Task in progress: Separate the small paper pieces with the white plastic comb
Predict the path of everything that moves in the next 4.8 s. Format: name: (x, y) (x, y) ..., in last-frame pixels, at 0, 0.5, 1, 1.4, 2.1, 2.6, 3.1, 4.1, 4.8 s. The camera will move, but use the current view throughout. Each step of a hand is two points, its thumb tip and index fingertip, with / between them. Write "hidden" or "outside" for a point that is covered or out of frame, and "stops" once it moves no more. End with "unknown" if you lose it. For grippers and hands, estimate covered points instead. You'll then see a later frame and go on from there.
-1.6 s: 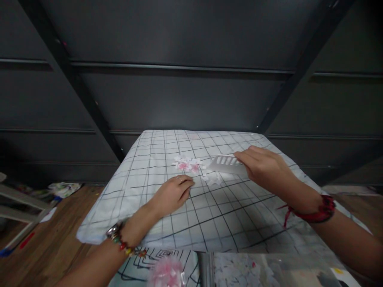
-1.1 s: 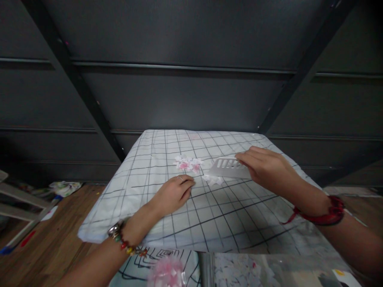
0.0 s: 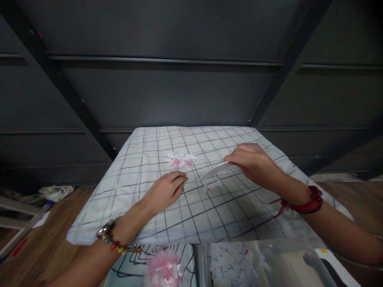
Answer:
white plastic comb: (223, 169) (243, 169) (263, 186) (250, 179) (248, 174) (236, 173) (242, 167) (217, 153) (210, 147)
small clump of white paper pieces: (212, 185) (220, 194) (220, 197) (220, 197) (219, 191) stops
right hand: (235, 160)/(226, 165) (261, 163)/(253, 166) (287, 179)/(273, 179) (275, 171)/(260, 175) (270, 166)/(258, 170) (254, 162)/(244, 168) (257, 158)/(245, 161) (226, 139)/(220, 143) (216, 133)/(211, 138)

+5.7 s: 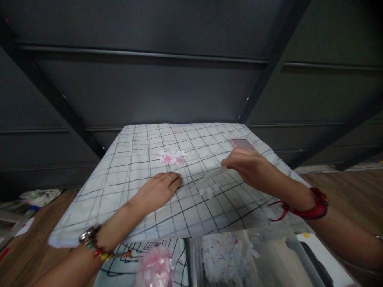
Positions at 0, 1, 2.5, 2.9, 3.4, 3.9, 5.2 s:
white plastic comb: (217, 175) (242, 192) (194, 142) (189, 138) (195, 147) (199, 139) (191, 148)
small clump of white paper pieces: (209, 190) (226, 202) hidden hidden hidden hidden hidden
left hand: (174, 183)/(181, 182) (203, 219)/(206, 186) (161, 165)/(161, 151) (157, 155)/(157, 145) (163, 163)/(164, 149) (164, 165)/(167, 154) (163, 164)/(165, 155)
right hand: (236, 162)/(223, 171) (261, 184)/(254, 189) (207, 131)/(195, 131) (202, 131)/(190, 128) (209, 135)/(196, 139) (213, 131)/(202, 131) (207, 137)/(195, 140)

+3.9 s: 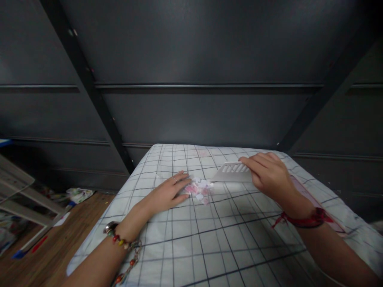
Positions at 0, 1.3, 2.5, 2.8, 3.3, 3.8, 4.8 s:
white plastic comb: (233, 172) (223, 184) (229, 183) (233, 182) (240, 181) (239, 180) (242, 177)
right hand: (253, 166)/(238, 163) (245, 174)/(229, 174) (251, 172)/(235, 174) (255, 171)/(239, 171) (258, 170)/(243, 170) (261, 170)/(244, 171) (261, 169)/(246, 168)

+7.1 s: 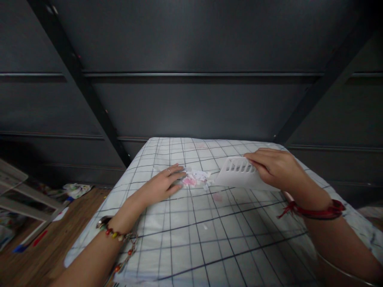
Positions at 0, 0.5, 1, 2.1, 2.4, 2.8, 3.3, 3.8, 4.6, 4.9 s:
white plastic comb: (238, 172) (237, 171) (239, 167) (231, 175) (234, 177) (230, 170) (234, 174) (231, 175) (217, 174) (215, 175)
right hand: (253, 161)/(244, 163) (253, 160)/(243, 161) (257, 158)/(245, 157) (247, 163)/(237, 165) (247, 164)/(239, 166) (250, 162)/(237, 162) (248, 163)/(239, 165) (247, 164)/(237, 165) (240, 168)/(224, 169) (239, 171)/(225, 175)

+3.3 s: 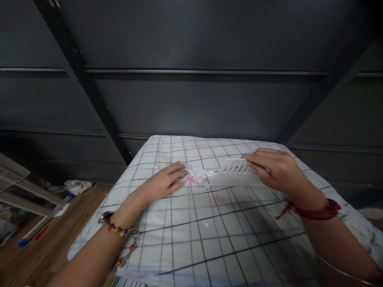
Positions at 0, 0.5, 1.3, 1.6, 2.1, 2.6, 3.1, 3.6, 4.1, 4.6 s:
white plastic comb: (235, 172) (232, 173) (218, 172) (217, 173) (214, 175) (217, 177) (206, 176) (217, 173) (208, 178) (204, 179)
right hand: (250, 161)/(241, 164) (249, 162)/(239, 164) (241, 167)/(226, 167) (241, 170)/(226, 173) (238, 172)/(226, 174) (243, 173)/(229, 174) (233, 172)/(218, 174) (242, 169)/(229, 170) (233, 173)/(218, 175) (232, 175)/(216, 177)

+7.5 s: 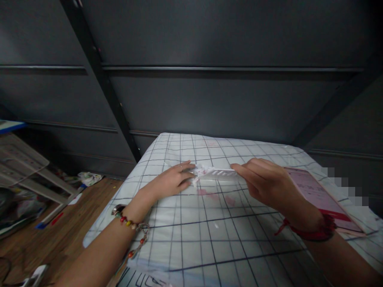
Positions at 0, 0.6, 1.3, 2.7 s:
white plastic comb: (221, 175) (220, 171) (220, 175) (234, 175)
right hand: (250, 172)/(234, 170) (247, 172)/(232, 170) (248, 174)/(232, 175) (261, 172)/(246, 173)

